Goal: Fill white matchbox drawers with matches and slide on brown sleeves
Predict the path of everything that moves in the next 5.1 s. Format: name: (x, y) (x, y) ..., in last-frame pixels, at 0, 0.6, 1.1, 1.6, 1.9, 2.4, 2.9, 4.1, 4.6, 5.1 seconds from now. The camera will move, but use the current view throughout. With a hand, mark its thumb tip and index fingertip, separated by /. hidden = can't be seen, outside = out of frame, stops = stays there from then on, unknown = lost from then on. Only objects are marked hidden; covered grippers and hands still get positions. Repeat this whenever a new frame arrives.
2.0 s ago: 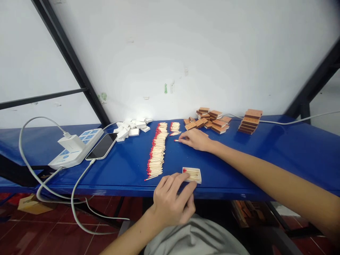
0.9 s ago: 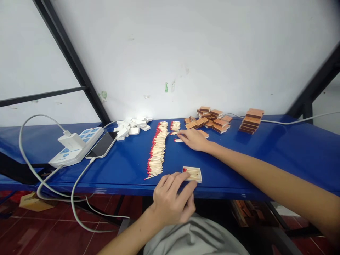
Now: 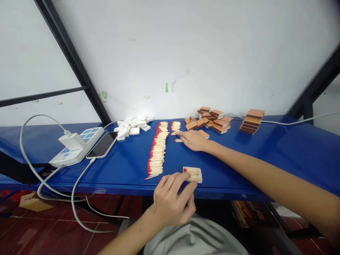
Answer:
right hand: (181, 136)/(176, 134) (183, 136)/(178, 136) (184, 135)/(182, 138) (184, 136)/(183, 137) (185, 135)/(185, 136) (184, 135)/(183, 137) (185, 136)/(181, 136) (181, 136)/(176, 133) (182, 136)/(178, 134) (182, 137)/(176, 137)

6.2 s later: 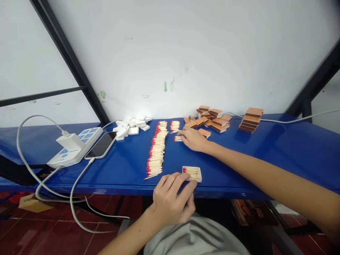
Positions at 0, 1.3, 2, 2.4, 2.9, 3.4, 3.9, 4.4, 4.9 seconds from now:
small bunch of red-tipped matches: (178, 139) (178, 139) (177, 138) (178, 139) (177, 141) (179, 144) (179, 144) (182, 144) (184, 144)
right hand: (182, 135)/(178, 137) (180, 134)/(176, 134) (181, 135)/(178, 136) (180, 136)/(177, 138) (180, 141)/(182, 144) (184, 143)/(183, 145) (183, 143)/(184, 145) (184, 142)/(187, 145) (185, 145)/(185, 147)

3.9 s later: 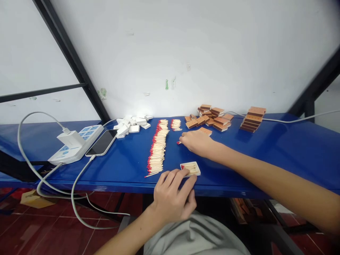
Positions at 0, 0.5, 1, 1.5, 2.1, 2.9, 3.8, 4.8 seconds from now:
small bunch of red-tipped matches: (180, 142) (183, 142) (185, 142) (190, 161) (190, 168) (189, 167) (192, 167) (192, 168)
left hand: (191, 190)/(196, 177) (191, 191)/(196, 178) (191, 190)/(196, 177) (190, 190)/(195, 175) (190, 189)/(194, 172) (186, 189)/(190, 170) (190, 189)/(192, 174) (190, 190)/(193, 173)
right hand: (184, 142)/(185, 144) (185, 140)/(188, 143) (186, 144)/(186, 146) (190, 165)/(190, 168) (191, 170)/(190, 171) (193, 172)/(194, 166) (192, 166)/(192, 166) (196, 169)/(197, 171)

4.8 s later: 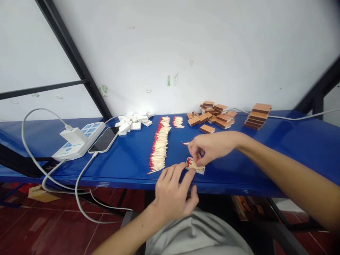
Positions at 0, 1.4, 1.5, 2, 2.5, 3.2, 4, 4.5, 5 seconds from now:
red-tipped match: (186, 144) (186, 144) (186, 144) (188, 144) (191, 147) (194, 161) hidden hidden hidden
right hand: (199, 167)/(200, 168) (195, 165)/(192, 168) (195, 162)/(192, 164) (194, 145)/(193, 145) (197, 149)/(199, 150) (199, 165)/(196, 158) (193, 164)/(196, 161) (187, 166)/(196, 161) (192, 168)/(196, 161)

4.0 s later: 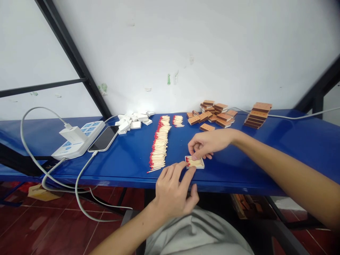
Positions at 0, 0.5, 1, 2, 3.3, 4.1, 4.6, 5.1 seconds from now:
right hand: (193, 163)/(196, 160) (187, 165)/(196, 160) (192, 166)/(196, 160) (180, 128)/(178, 124) (181, 128)/(177, 127) (180, 126)/(180, 128) (181, 127)/(179, 129) (181, 125)/(177, 126)

